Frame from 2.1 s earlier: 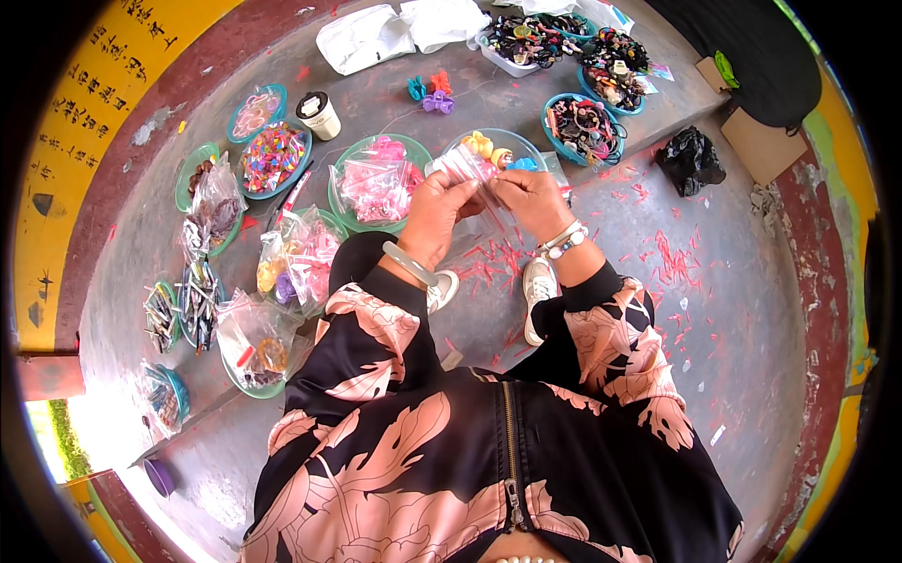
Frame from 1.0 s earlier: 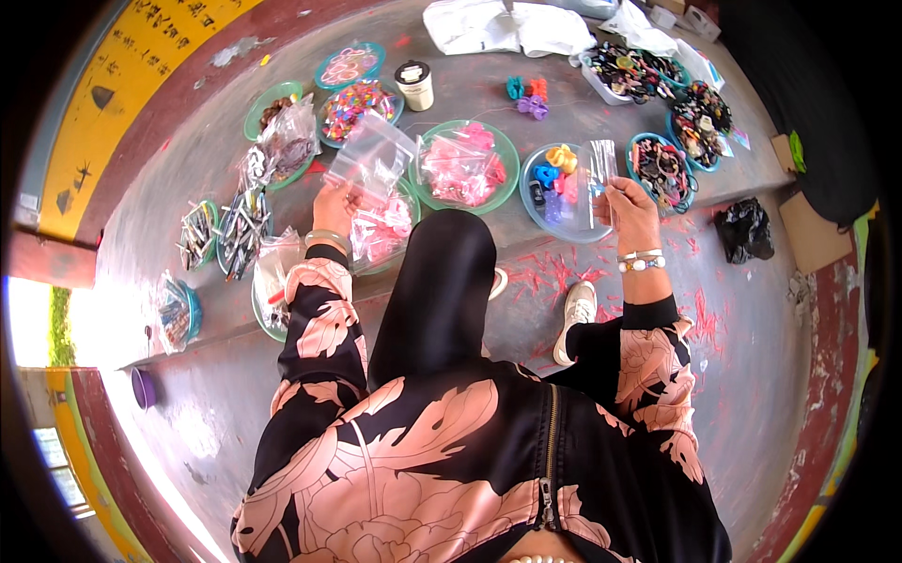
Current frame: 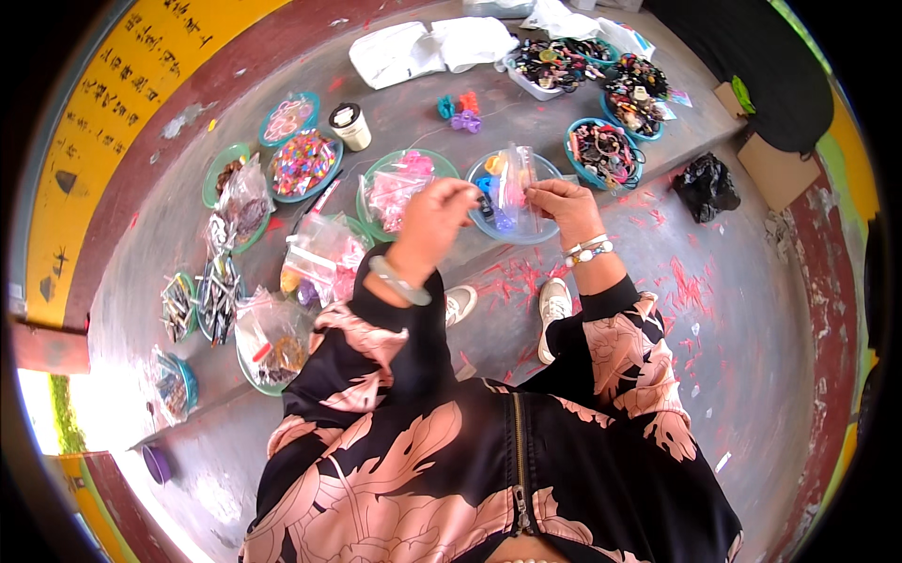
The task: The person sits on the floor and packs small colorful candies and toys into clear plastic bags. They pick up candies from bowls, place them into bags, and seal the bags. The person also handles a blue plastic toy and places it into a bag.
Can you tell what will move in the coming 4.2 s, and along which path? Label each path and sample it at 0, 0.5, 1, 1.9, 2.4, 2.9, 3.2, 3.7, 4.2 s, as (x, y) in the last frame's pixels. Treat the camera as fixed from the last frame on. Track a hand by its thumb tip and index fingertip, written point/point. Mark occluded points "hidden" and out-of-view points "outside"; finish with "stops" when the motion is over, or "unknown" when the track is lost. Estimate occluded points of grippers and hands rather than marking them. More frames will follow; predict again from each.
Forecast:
single clear zip bag: (516, 190) (513, 183) (507, 190) (513, 192) (510, 191) (520, 199) (517, 203) (507, 204) (504, 206)
left hand: (468, 193)/(474, 192) (526, 191)/(529, 193) (514, 193)/(522, 195) (516, 205)/(522, 208) (521, 199)/(521, 210) (516, 201)/(512, 218) (497, 209)/(495, 212) (485, 201)/(496, 190) (496, 213)/(493, 214)
right hand: (532, 190)/(530, 188) (534, 194)/(530, 178) (528, 198)/(524, 188) (527, 200)/(524, 196) (533, 197)/(532, 199) (532, 194)/(532, 196) (547, 185)/(549, 181) (533, 201)/(532, 200) (512, 227)/(507, 218)

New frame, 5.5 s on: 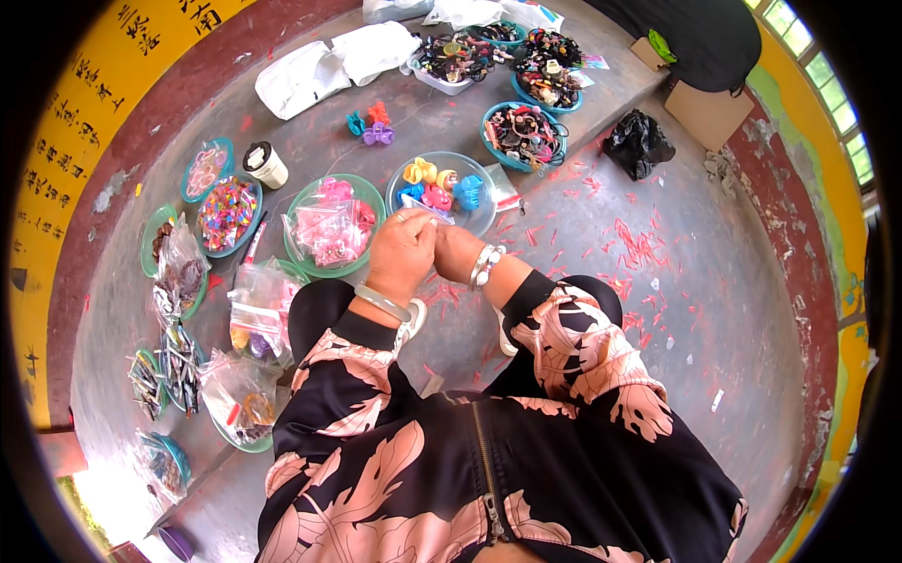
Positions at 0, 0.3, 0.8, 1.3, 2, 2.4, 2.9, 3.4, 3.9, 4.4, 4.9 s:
single clear zip bag: (427, 213) (425, 198) (423, 206) (440, 208) (458, 185) (447, 193) (460, 198) (465, 196) (463, 197) (456, 199) (458, 213)
left hand: (431, 224)/(430, 215) (423, 230)/(425, 221) (437, 226)/(432, 223) (444, 239)/(439, 238) (466, 243)/(455, 234) (458, 242)/(448, 238) (467, 254)/(459, 254) (473, 257)/(466, 258) (473, 260)/(466, 260) (404, 191)/(393, 175) (406, 186)/(413, 178)
right hand: (433, 250)/(421, 240) (436, 228)/(423, 208) (429, 236)/(422, 228) (437, 223)/(420, 206) (439, 192)/(431, 175) (449, 177)/(433, 171) (449, 187)/(437, 175) (449, 198)/(438, 179) (441, 210)/(428, 190) (466, 162)/(418, 173) (459, 174)/(411, 185)

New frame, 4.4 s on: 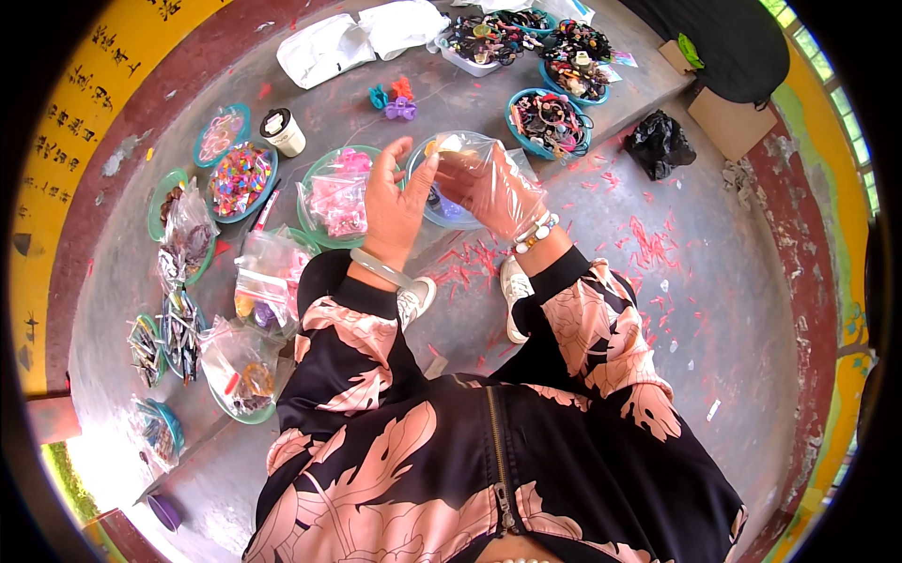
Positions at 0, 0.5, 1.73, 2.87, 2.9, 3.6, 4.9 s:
single clear zip bag: (482, 177) (484, 192) (495, 178) (442, 164) (447, 169) (456, 171) (462, 193)
left hand: (430, 165)/(419, 148) (433, 160)/(440, 153) (440, 128)/(456, 138) (346, 138)/(362, 143) (344, 139)/(360, 144) (451, 170)/(461, 179) (446, 187)/(450, 182)
right hand: (496, 141)/(445, 148) (489, 152)/(438, 159) (500, 155)/(456, 153) (477, 184)/(475, 174) (479, 182)/(478, 171) (463, 203)/(461, 193) (483, 180)/(486, 179)

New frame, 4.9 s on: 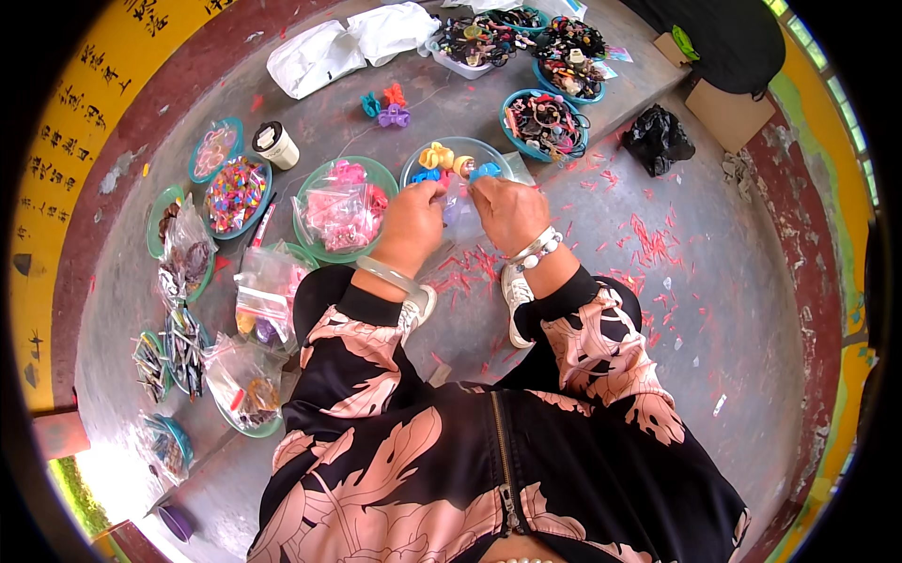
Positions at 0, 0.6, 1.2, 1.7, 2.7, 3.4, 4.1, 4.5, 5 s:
single clear zip bag: (457, 205) (462, 215) (360, 186) (379, 189) (387, 185) (394, 177) (371, 171) stops
large light-blue plastic claw clip: (486, 172) (486, 172) (486, 172) (486, 172) (480, 204) (503, 102) (538, 95) (532, 89) (519, 78)
left hand: (441, 199)/(444, 194) (454, 201)/(449, 198) (331, 155)/(339, 164) (360, 159)/(362, 169) (369, 154)/(371, 165) (365, 156)/(371, 162) (340, 149)/(343, 158) stops
right hand: (477, 192)/(481, 190) (476, 191)/(478, 190) (506, 140)/(502, 141) (491, 172)/(490, 160) (481, 201)/(485, 187) (522, 113)/(520, 108) (554, 108)/(552, 103) (565, 95)/(543, 108) (561, 83)/(527, 95)

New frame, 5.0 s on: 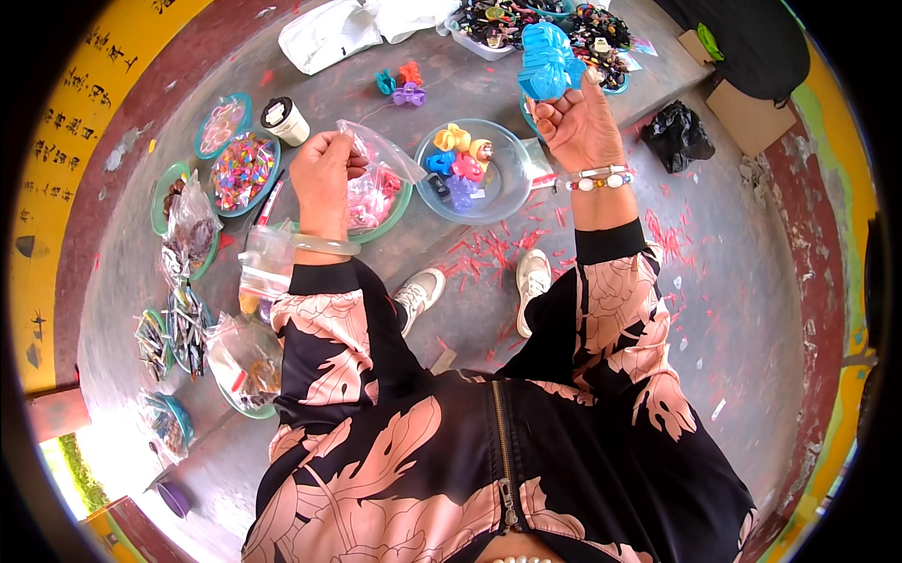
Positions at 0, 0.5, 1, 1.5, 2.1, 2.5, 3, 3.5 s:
single clear zip bag: (381, 153) (414, 173) (473, 199) (488, 189) (494, 178) (490, 177) (449, 182) (448, 169)
large light-blue plastic claw clip: (550, 63) (552, 70) (545, 70) (462, 116) (433, 88) (442, 122) (494, 171) (458, 217)
left hand: (347, 131)/(352, 139) (397, 150)/(400, 157) (467, 200)/(465, 198) (477, 216)/(475, 215) (480, 215)/(476, 213) (486, 212)/(483, 211) (435, 155)/(438, 165) (446, 164)/(446, 167)
right hand: (590, 72)/(553, 81) (592, 83)/(564, 83) (588, 83)/(557, 82) (500, 104)/(497, 116) (473, 103)/(471, 83) (489, 116)/(485, 105) (552, 142)/(503, 140) (496, 196)/(475, 176)

